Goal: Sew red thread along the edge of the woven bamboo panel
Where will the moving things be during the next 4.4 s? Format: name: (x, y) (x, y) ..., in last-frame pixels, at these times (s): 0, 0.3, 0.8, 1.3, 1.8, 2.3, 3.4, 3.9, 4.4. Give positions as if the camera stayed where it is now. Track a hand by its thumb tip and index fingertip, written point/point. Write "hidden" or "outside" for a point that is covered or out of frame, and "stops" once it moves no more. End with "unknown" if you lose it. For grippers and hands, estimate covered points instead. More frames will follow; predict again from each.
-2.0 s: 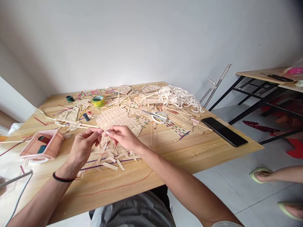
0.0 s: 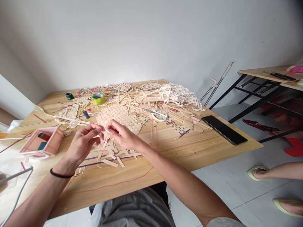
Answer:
left hand: (103, 129)/(101, 131) (103, 129)/(101, 131) (102, 130)/(98, 131) (105, 134)/(102, 134) (104, 134)/(101, 134) (102, 132)/(99, 132) (102, 132)/(99, 131) (103, 131)/(99, 130) (106, 135)/(103, 135)

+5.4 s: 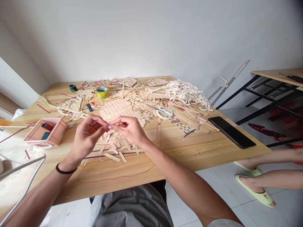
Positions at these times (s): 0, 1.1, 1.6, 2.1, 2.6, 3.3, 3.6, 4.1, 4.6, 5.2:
left hand: (108, 127)/(104, 125) (110, 124)/(105, 124) (107, 124)/(104, 124) (108, 127)/(111, 126) (109, 128)/(112, 128) (106, 123)/(105, 126) (106, 121)/(103, 125) (105, 123)/(102, 126) (106, 123)/(103, 127) (111, 126)/(112, 129)
right hand: (107, 127)/(109, 128) (111, 124)/(112, 126) (109, 125)/(112, 128) (109, 126)/(112, 128) (109, 125)/(112, 127) (109, 124)/(111, 126) (111, 122)/(112, 124) (114, 119)/(114, 121) (114, 119)/(115, 121) (110, 124)/(112, 125)

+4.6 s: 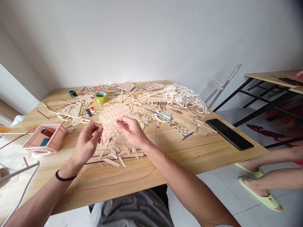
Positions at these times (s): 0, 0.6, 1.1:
left hand: (105, 128)/(102, 131) (110, 131)/(111, 134) (108, 130)/(106, 137)
right hand: (113, 124)/(115, 126) (110, 128)/(112, 130) (113, 123)/(115, 126)

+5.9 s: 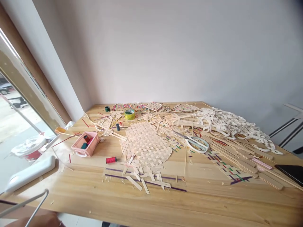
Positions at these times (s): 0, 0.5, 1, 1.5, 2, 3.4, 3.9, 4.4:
red thread: hidden hidden hidden (193, 192) (198, 194) (198, 184) (181, 216) (187, 205)
pink plastic basket: (85, 144) (85, 144) (80, 142) (67, 138) (78, 139) stops
long white trim ribbon: (104, 130) (104, 130) (104, 130) (104, 130) (100, 130) (118, 117) (128, 130) (127, 148)

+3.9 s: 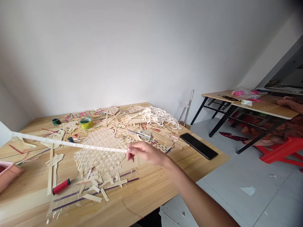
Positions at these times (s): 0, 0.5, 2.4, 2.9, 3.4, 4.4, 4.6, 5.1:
red thread: (127, 207) (135, 193) hidden (142, 187) (143, 188) (140, 188) stops
woven bamboo panel: (103, 146) (103, 146) hidden (103, 152) (104, 153) (106, 146) (109, 144) (109, 141)
long white trim ribbon: (73, 145) (77, 166) (39, 166) (39, 165) (39, 165) (37, 164) (37, 164) (31, 166)
right hand: (127, 149)/(128, 160) (105, 158)/(109, 168) unknown

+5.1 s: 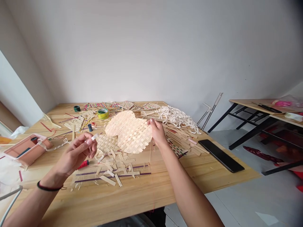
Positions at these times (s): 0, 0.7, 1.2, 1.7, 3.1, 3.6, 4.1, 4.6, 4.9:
red thread: (152, 180) (153, 183) (152, 182) (153, 182) (149, 190) stops
woven bamboo panel: (129, 132) (128, 134) (128, 134) (129, 133) (118, 146) (119, 145) (117, 145) (115, 146) (115, 147)
long white trim ribbon: (65, 141) (65, 142) (65, 141) (64, 142) (49, 150) stops
left hand: (93, 139)/(92, 143) (92, 135)/(89, 138) (92, 134)/(91, 138) (90, 133)/(89, 136) (85, 132)/(85, 135) (85, 135)/(85, 134) (86, 134)/(85, 134) (86, 134)/(84, 131) (86, 132)/(85, 135)
right hand: (151, 117)/(148, 125) (148, 118)/(145, 126) (148, 119)/(144, 126) (147, 120)/(144, 127) (144, 123)/(143, 131) (145, 123)/(144, 131) (142, 124)/(141, 132) (139, 126)/(137, 135) (137, 127)/(137, 135)

